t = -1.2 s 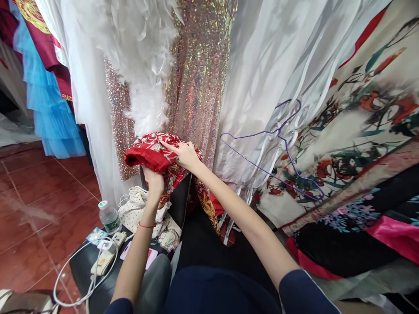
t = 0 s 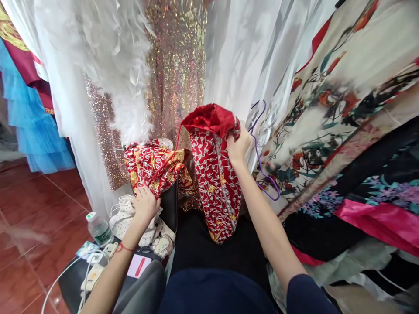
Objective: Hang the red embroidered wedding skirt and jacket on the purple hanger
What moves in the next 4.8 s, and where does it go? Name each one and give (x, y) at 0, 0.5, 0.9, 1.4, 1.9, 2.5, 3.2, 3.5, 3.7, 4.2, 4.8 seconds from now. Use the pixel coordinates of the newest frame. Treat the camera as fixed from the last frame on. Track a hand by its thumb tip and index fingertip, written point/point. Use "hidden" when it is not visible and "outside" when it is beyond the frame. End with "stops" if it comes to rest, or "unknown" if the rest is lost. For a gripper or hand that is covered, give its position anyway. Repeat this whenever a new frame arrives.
red embroidered skirt: (215, 170) (222, 199) (230, 187) (229, 192) (227, 193) (238, 202) (249, 205) (249, 193) (251, 192) (248, 196) (251, 190)
left hand: (157, 197)/(145, 186) (218, 161)/(215, 164) (227, 147)/(222, 153) (217, 147)/(217, 156) (206, 150)/(207, 157) (229, 159)/(225, 160) (242, 170)/(233, 170) (244, 173)/(236, 174) (240, 174)/(238, 175) (239, 170)/(235, 177) (220, 176)/(211, 175)
right hand: (232, 134)/(229, 130) (237, 180)/(234, 175) (244, 166)/(242, 163) (240, 179)/(243, 162) (247, 192)/(242, 192) (267, 205)/(257, 204) (288, 204)/(284, 209) (285, 158)/(284, 166) (274, 149)/(273, 157) (253, 154)/(254, 157) (272, 153)/(273, 158)

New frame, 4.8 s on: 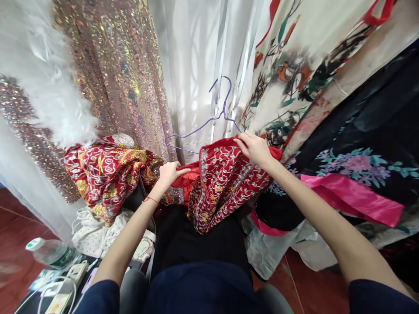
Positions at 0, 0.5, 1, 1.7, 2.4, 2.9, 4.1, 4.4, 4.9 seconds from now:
red embroidered skirt: (219, 181) (216, 180) (213, 177) (220, 170) (213, 176) (211, 173) (213, 164) stops
left hand: (189, 170)/(180, 171) (170, 142)/(171, 147) (157, 130)/(156, 135) (182, 122)/(182, 132) (181, 138)/(186, 133) (181, 140)/(187, 136) (187, 136)/(187, 137) (191, 136)/(195, 135) (195, 136)/(190, 140)
right hand: (235, 140)/(237, 145) (235, 142)/(238, 147) (234, 147)/(237, 151) (251, 128)/(250, 136) (213, 151)/(209, 148) (204, 138)/(199, 140) (197, 127)/(197, 132) stops

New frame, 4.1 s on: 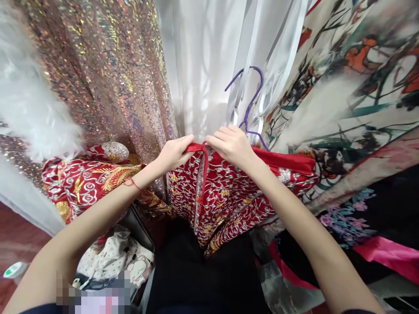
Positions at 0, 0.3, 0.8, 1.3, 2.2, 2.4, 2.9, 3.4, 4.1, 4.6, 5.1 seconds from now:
red embroidered skirt: (226, 192) (223, 191) (224, 192) (218, 189) (232, 189) (230, 189) (230, 187) (232, 187) stops
left hand: (192, 150)/(192, 151) (197, 151)/(203, 148) (203, 151)/(196, 155) (204, 152)/(207, 151) (205, 156)/(210, 156) (205, 156)/(211, 154) (205, 156)/(211, 155) (205, 156)/(211, 155) (206, 157)/(210, 156) stops
right hand: (207, 140)/(206, 144) (205, 141)/(207, 144) (203, 143)/(207, 148) (226, 172)/(221, 165) (199, 195)/(200, 198) (198, 196)/(198, 200) (197, 196)/(197, 199) (200, 194)/(199, 197) (202, 195)/(203, 196) (204, 193)/(204, 194) (205, 188)/(204, 191)

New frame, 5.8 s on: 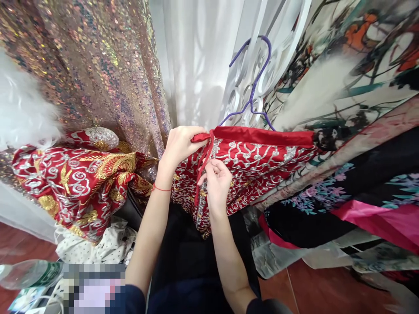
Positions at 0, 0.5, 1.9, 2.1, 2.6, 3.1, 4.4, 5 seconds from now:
red embroidered skirt: (237, 170) (233, 170) (237, 170) (239, 168) (229, 175) (226, 173) (236, 169) (228, 181)
left hand: (205, 137)/(205, 141) (194, 173)/(190, 172) (197, 171)/(198, 178) (197, 168)/(195, 173) (183, 132)/(179, 134) (166, 126)/(167, 138) (203, 185)/(203, 194) (166, 132)/(170, 142)
right hand: (206, 158)/(205, 162) (200, 159)/(200, 165) (202, 149)/(201, 155) (204, 154)/(202, 160) (285, 146)/(297, 153) (323, 121)/(304, 126) (190, 147)/(189, 148) (182, 125)/(179, 128)

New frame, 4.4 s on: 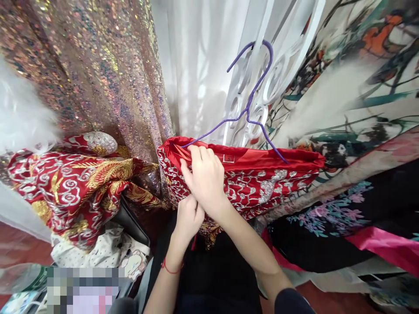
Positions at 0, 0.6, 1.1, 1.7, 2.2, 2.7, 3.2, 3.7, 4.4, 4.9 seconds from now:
red embroidered skirt: (236, 183) (227, 195) (219, 194) (218, 197) (220, 196) (219, 196) (223, 195) (223, 194) (230, 197) (228, 203)
left hand: (201, 198)/(200, 207) (164, 141)/(168, 151) (163, 141)/(169, 150) (165, 149)/(161, 151) (182, 153)/(180, 155) (181, 155)/(181, 158) (175, 156)/(178, 155) (175, 149)/(165, 150) (179, 144)/(177, 162) (189, 179)/(191, 182)
right hand: (187, 158)/(187, 158) (179, 135)/(178, 137) (173, 138)/(178, 143) (174, 130)/(179, 141) (179, 133)/(182, 139) (179, 134)/(181, 141) (184, 153)/(186, 156) (192, 143)/(187, 146) (183, 156)/(211, 180) (197, 165)/(199, 179)

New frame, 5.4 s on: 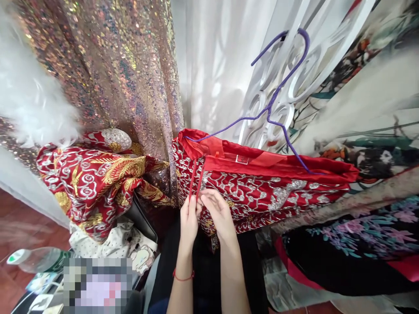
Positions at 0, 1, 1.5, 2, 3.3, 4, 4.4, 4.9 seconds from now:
left hand: (195, 198)/(198, 208) (195, 198)/(197, 195) (197, 197)/(199, 199) (192, 200)/(191, 194) (193, 180)/(184, 172) (184, 185)/(187, 183) (168, 189)/(174, 205) (198, 185)/(200, 183)
right hand: (201, 197)/(200, 196) (207, 195)/(207, 196) (206, 199)/(206, 200) (193, 191)/(196, 190) (202, 185)/(196, 181) (199, 186)/(196, 189) (216, 179)/(212, 181) (201, 184)/(200, 185)

